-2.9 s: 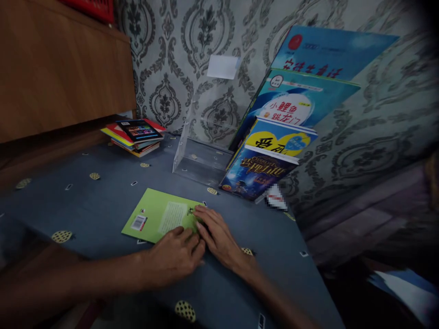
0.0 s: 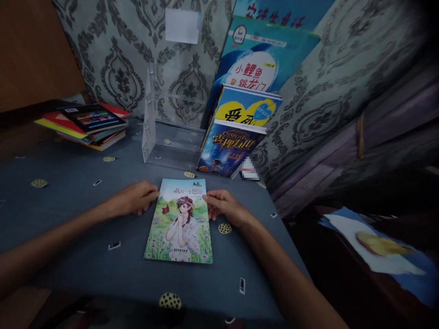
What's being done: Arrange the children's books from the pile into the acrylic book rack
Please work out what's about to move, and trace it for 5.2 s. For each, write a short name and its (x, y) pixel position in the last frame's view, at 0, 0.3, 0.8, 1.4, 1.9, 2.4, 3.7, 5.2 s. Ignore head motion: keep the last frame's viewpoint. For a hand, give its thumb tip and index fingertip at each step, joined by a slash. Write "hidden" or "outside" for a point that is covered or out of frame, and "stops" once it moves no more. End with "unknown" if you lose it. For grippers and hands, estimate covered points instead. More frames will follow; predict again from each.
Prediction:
green book with girl on cover: (180, 217) (180, 218) (180, 218) (180, 218) (181, 213) (181, 216) (152, 212) (152, 212)
left hand: (164, 196)/(152, 203) (164, 188)/(165, 184) (163, 189)/(166, 184) (175, 197)/(180, 191) (193, 266)/(210, 266) (188, 241)/(199, 237) (185, 209)/(179, 206) (176, 203)/(174, 200)
right hand: (197, 198)/(204, 205) (200, 195)/(202, 201) (174, 199)/(171, 183) (203, 196)/(197, 184) (203, 196)/(199, 185) (196, 206)/(198, 192) (209, 202)/(204, 189) (200, 210)/(191, 205)

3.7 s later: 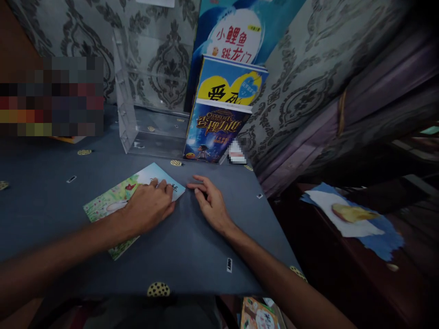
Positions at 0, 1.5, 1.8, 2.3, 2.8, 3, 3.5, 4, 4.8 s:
green book with girl on cover: (136, 205) (136, 205) (141, 205) (145, 195) (145, 193) (145, 193) (144, 194) (143, 197) (152, 195)
left hand: (171, 198)/(166, 196) (161, 193)/(160, 191) (139, 186)/(141, 180) (156, 217)/(158, 200) (161, 226)/(162, 217) (161, 225)/(160, 219) (161, 227)/(160, 219) (129, 193)/(129, 177) (130, 169)/(125, 166)
right hand: (195, 189)/(191, 177) (186, 198)/(177, 193) (178, 193)/(171, 186) (170, 182)/(161, 171) (182, 207)/(173, 193) (182, 206)/(176, 190) (176, 222)/(165, 218) (164, 214)/(160, 203) (176, 207)/(170, 202)

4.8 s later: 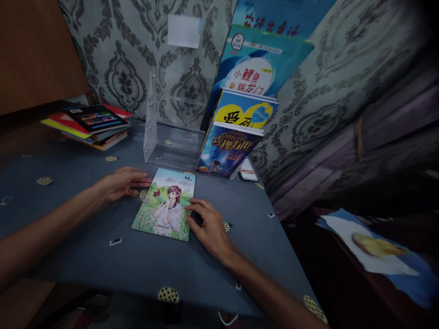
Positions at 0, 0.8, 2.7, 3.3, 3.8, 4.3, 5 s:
green book with girl on cover: (167, 202) (190, 183) (195, 190) (194, 186) (212, 172) (243, 129) (233, 141)
left hand: (150, 177)/(146, 174) (179, 159)/(191, 168) unknown
right hand: (188, 216)/(182, 211) (207, 193)/(204, 198) (217, 199)/(215, 188) (218, 197)/(219, 200) (230, 182)/(227, 182) (257, 141)/(258, 147) (245, 151)/(249, 155)

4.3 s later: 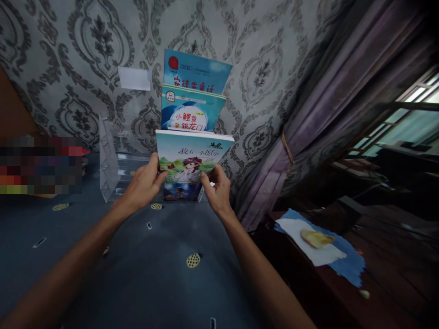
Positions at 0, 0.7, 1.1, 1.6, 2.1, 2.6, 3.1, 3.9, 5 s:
green book with girl on cover: (190, 162) (188, 170) (188, 176) stops
left hand: (166, 171)/(165, 162) (167, 178)/(168, 172) (168, 180)/(167, 177) (169, 184)/(164, 180) (168, 184)/(163, 182) (168, 184)/(164, 183) (169, 184)/(164, 183) (168, 186)/(164, 182) (168, 179)/(166, 180)
right hand: (203, 171)/(206, 176) (200, 178)/(204, 181) (199, 182)/(204, 178) (200, 186)/(202, 184) (202, 184)/(203, 182) (203, 184)/(202, 185) (202, 184)/(202, 180) (201, 184)/(202, 185) (201, 184)/(204, 181)

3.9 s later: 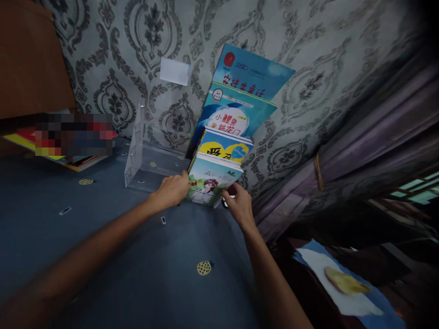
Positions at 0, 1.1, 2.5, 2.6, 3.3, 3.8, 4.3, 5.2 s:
blue and black book with Earth on cover: (77, 137) (77, 137) (77, 137) (77, 137) (72, 134) (72, 139) (61, 181) (135, 276)
left hand: (189, 184)/(185, 179) (190, 178)/(186, 178) (178, 183)/(183, 184) (176, 182)/(180, 182) (87, 152)/(76, 144) (62, 155)/(73, 152) (16, 219)/(55, 201) (94, 318)/(120, 304)
right hand: (224, 191)/(224, 192) (223, 191)/(225, 188) (244, 186)/(245, 186) (250, 192)/(251, 189) unknown

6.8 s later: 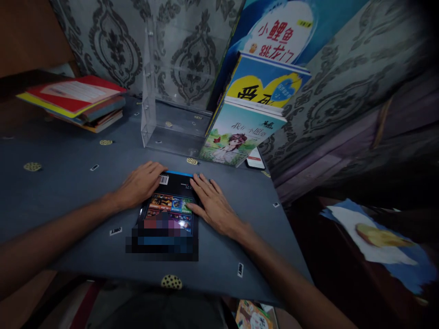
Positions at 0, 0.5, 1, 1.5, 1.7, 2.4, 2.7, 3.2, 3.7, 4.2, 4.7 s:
blue and black book with Earth on cover: (167, 210) (169, 211) (168, 213) (168, 211) (169, 212) (173, 209) (196, 190) (183, 181) (184, 196) stops
left hand: (161, 176)/(166, 174) (160, 177)/(165, 177) (160, 177)/(165, 177) (148, 185)/(165, 182) (129, 199)/(159, 201) (145, 199)/(168, 200) (165, 176)/(168, 178) (170, 157)/(170, 159) (164, 176)/(168, 170) (165, 177)/(170, 173) (166, 177)/(170, 174)
right hand: (185, 203)/(187, 180) (192, 262)/(183, 237) (132, 302)/(121, 263) (196, 269)/(182, 245) (196, 237)/(186, 215) (195, 220)/(187, 201) (228, 204)/(199, 196) (203, 193)/(202, 188) (200, 204)/(210, 200) (177, 182)/(168, 168) (200, 177)/(190, 166)

